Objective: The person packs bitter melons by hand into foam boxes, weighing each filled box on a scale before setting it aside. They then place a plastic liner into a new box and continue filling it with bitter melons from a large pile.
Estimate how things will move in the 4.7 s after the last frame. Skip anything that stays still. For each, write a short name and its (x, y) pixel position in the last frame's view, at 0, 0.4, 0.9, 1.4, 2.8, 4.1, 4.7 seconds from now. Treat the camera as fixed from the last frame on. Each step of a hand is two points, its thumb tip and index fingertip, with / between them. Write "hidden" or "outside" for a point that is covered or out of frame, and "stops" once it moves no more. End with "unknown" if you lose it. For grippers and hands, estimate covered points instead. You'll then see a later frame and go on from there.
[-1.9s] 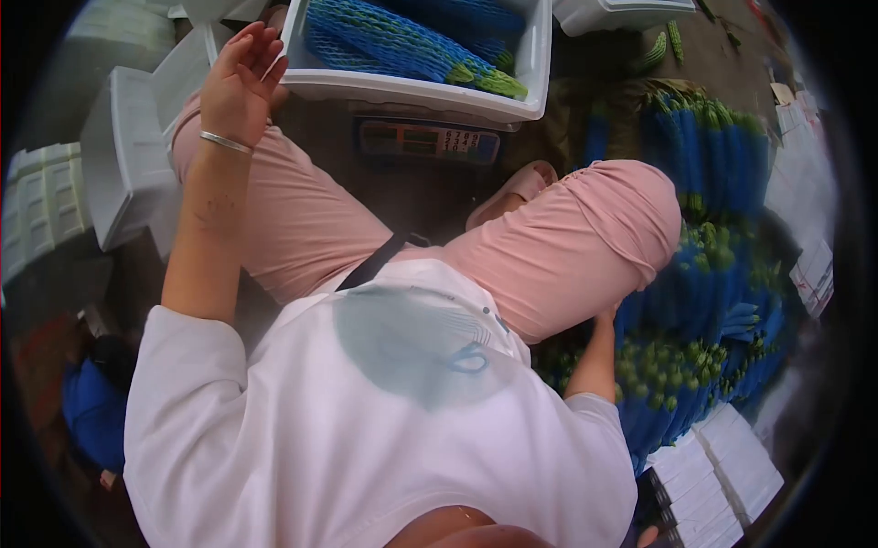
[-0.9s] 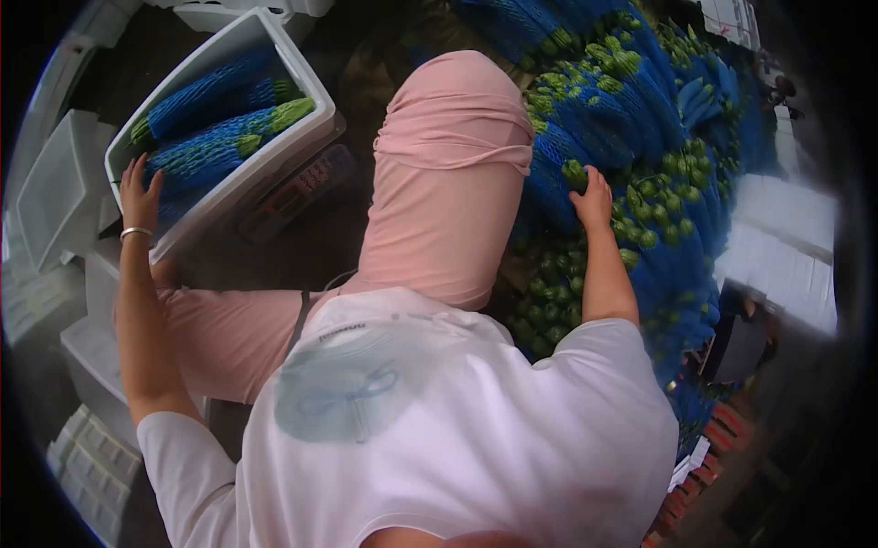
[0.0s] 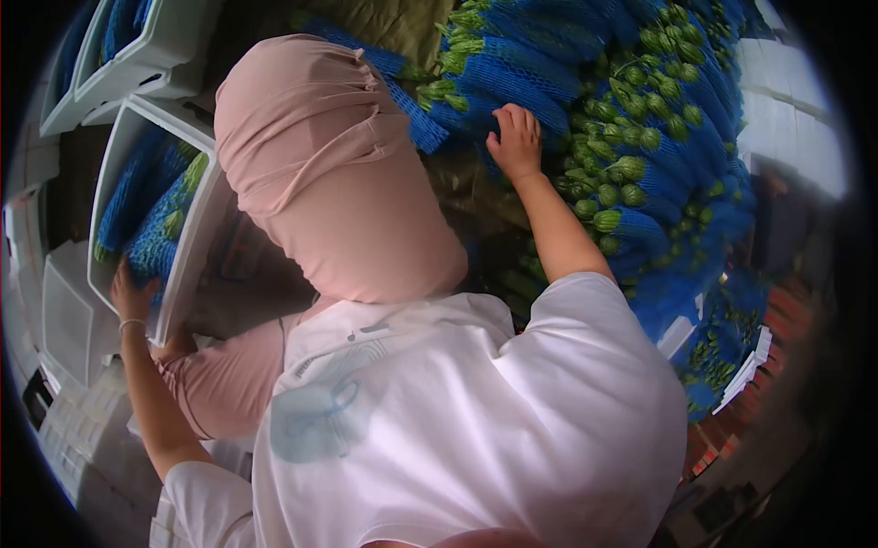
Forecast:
bitter melon in blue net: (487, 112) (483, 118) (525, 106) (82, 288) (144, 208) stops
bitter melon in blue net: (165, 230) (165, 230) (165, 230) (165, 230) (156, 250) (416, 113) (392, 122)
left hand: (149, 281)/(123, 256) (148, 282)/(123, 258) (150, 278)/(126, 258) (148, 283)/(125, 269) (156, 279)/(118, 258) (100, 301)/(100, 279) (113, 291)/(110, 274)
right hand: (492, 141)/(495, 112) (488, 151)/(497, 125) (558, 142)/(534, 128) (92, 293)/(71, 270) (160, 263)/(154, 224) (453, 151)/(461, 139) (552, 45)/(566, 38)

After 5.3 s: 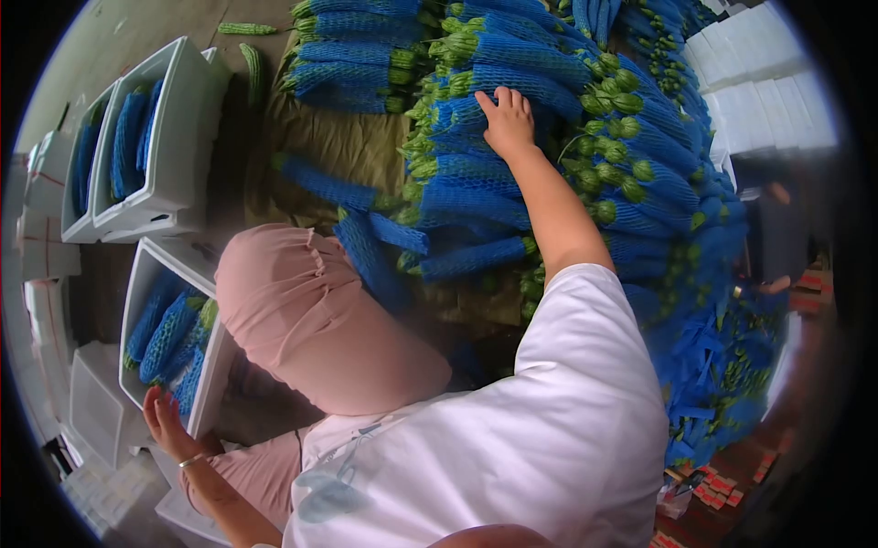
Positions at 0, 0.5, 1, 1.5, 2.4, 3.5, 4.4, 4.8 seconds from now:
white foam box: (171, 336) (171, 336) (171, 336) (171, 336) (171, 336) (171, 336) (171, 344) (131, 368)
bitter melon in blue net: (519, 90) (566, 139) (434, 112) hidden hidden hidden hidden hidden
bitter melon in blue net: hidden hidden (436, 224) (436, 224) (155, 260) (188, 358) (187, 350) (187, 350)
left hand: (154, 402)/(149, 390) (156, 415)/(151, 403) (163, 417)/(158, 405) (172, 421)/(169, 410) (164, 394)/(159, 385) (164, 394)/(146, 385) (174, 416)/(160, 407) (161, 446)/(161, 437)
right hand: (495, 122)/(482, 94) (555, 122)/(585, 104) (396, 115)/(417, 59) (445, 228)/(450, 193) unknown

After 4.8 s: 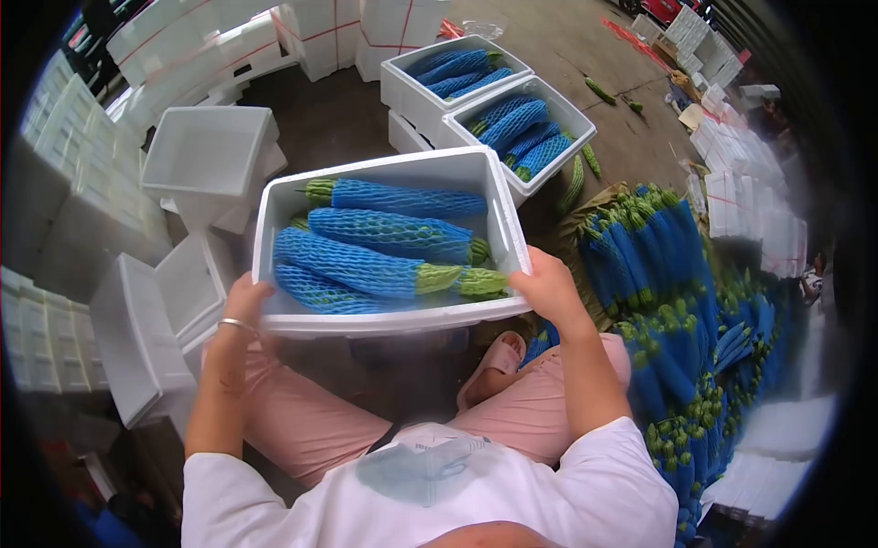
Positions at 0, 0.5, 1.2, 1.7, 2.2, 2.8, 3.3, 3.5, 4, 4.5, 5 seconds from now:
white foam box: (391, 240) (547, 70) (545, 86) (579, 119) stops
white foam box: (137, 340) (137, 340) (137, 340) (137, 340) (138, 330) (377, 257) (409, 281) stops
clear plastic liner: hidden hidden hidden hidden hidden (446, 259) (446, 259) (446, 259) (481, 316) (482, 319) (479, 305)
slender bitter melon in blue net: (549, 298) (549, 298) (549, 298) hidden hidden hidden (545, 300) (546, 301) (581, 288) (416, 280) (426, 286)
left hand: (269, 283)/(272, 276) (454, 1)/(445, 2) (427, 78)/(421, 74) (175, 317)/(145, 304) (139, 361)/(125, 351) (282, 347)/(291, 331) (369, 339)/(374, 324) (421, 291)/(432, 263) (424, 320)/(423, 293) (405, 323)/(416, 309) (445, 289)/(450, 259)
right hand: (517, 271)/(515, 255) (620, 119)/(617, 123) (582, 111)/(603, 97) (566, 101)/(579, 82) (541, 201)/(543, 179) (598, 249)/(600, 236) (540, 332)/(559, 318) (538, 330)/(556, 321) (597, 319)/(598, 306) (423, 270)/(432, 275) (481, 287)/(483, 275)

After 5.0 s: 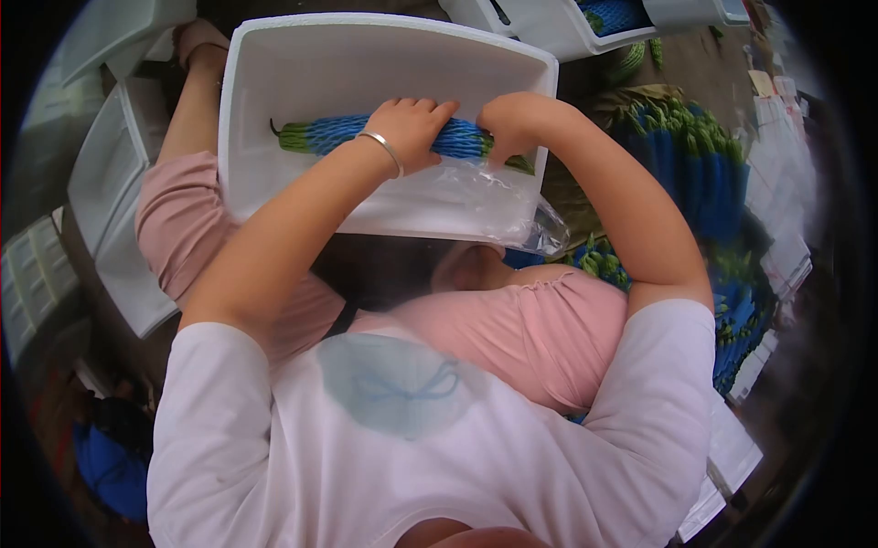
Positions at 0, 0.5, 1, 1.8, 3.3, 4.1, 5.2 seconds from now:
bitter melon in blue net: hidden hidden hidden (538, 246) (400, 79) stops
slender bitter melon in blue net: (405, 137) (394, 91) (385, 111) (400, 97) (397, 112) stops
bitter melon in blue net: hidden hidden hidden hidden (573, 181) (568, 173) (366, 188)
left hand: (433, 148)/(450, 105) (346, 133)/(343, 102) (409, 128)/(420, 92) (384, 121)/(376, 87) (355, 113)/(351, 75) (421, 96)/(434, 55) (368, 195)/(389, 152)
right hand: (488, 159)/(495, 139) (460, 83)/(452, 72) (611, 148)/(614, 138) (531, 253)/(544, 245) (586, 180)/(593, 160) (568, 183)/(579, 163) (669, 196)/(691, 193)

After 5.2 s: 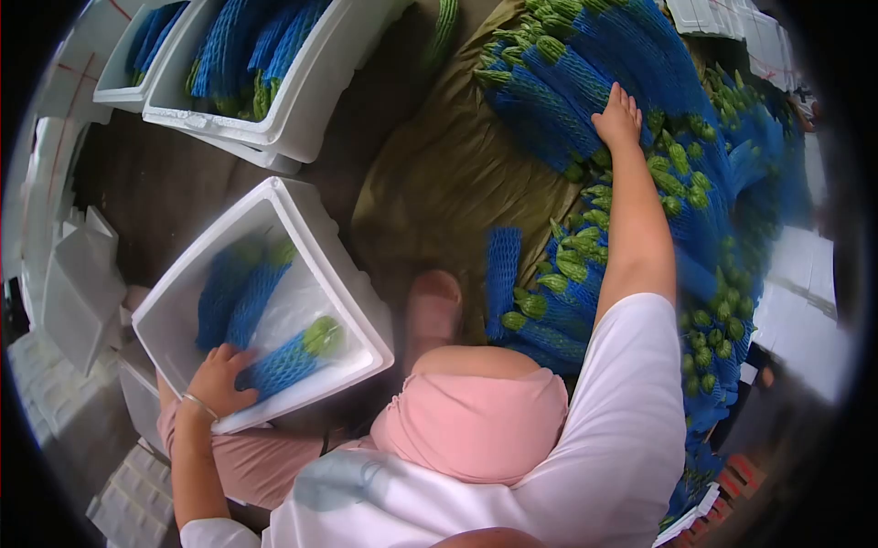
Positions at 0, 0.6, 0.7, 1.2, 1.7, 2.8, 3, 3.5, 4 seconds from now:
bitter melon in blue net: (593, 89) (239, 351) (220, 382) (275, 332) (265, 314) (263, 312) (271, 313) (265, 325) (270, 328)
pair of bitter melons in blue nets: hidden hidden hidden hidden (690, 310) (690, 310) (668, 296) (647, 442) (189, 334)
left hand: (256, 395)/(253, 352) (272, 396)/(255, 368) (273, 407)/(257, 381) (261, 367)/(246, 324) (241, 354)/(234, 316) (245, 350)/(234, 315) (250, 352)/(238, 317) (259, 355)/(242, 318) (260, 379)/(242, 355)
right hand: (595, 113)/(616, 85) (316, 388)/(274, 335) (257, 399)/(216, 370) (568, 222)/(567, 189) (631, 294)/(667, 244) (640, 297)/(650, 264) (637, 299)/(650, 268) (714, 431)/(777, 274) (229, 350)/(197, 319)

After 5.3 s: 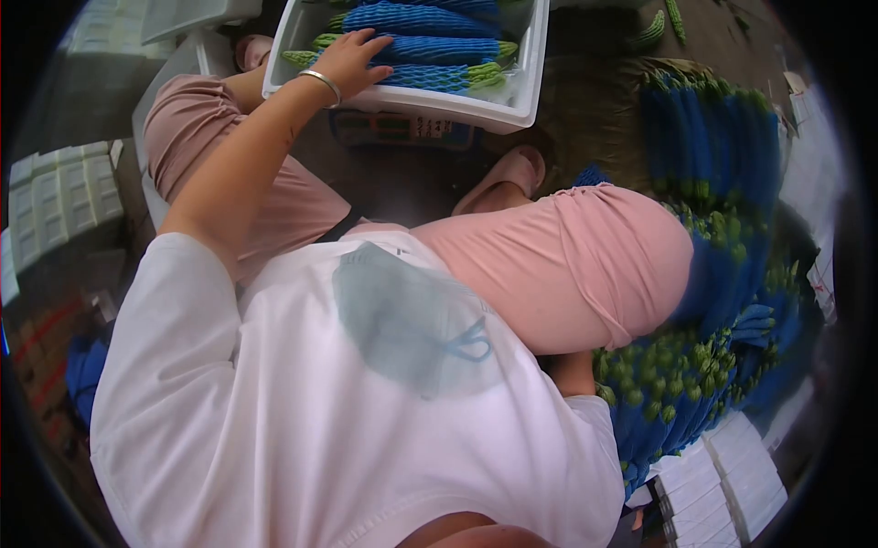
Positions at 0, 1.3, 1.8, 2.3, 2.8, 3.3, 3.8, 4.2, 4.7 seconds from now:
long bitter melon in blue net: hidden (596, 309) hidden (366, 16) (395, 27) outside outside outside outside
left hand: (385, 68)/(388, 36) (380, 54)/(377, 32) (389, 63)/(381, 36) (362, 60)/(359, 57) (335, 19)/(337, 7) (305, 9)/outside (379, 32)/(389, 5) (378, 36)/(389, 9) (347, 16)/outside
right hand: (586, 283)/(597, 278) (590, 312)/(610, 308) unknown

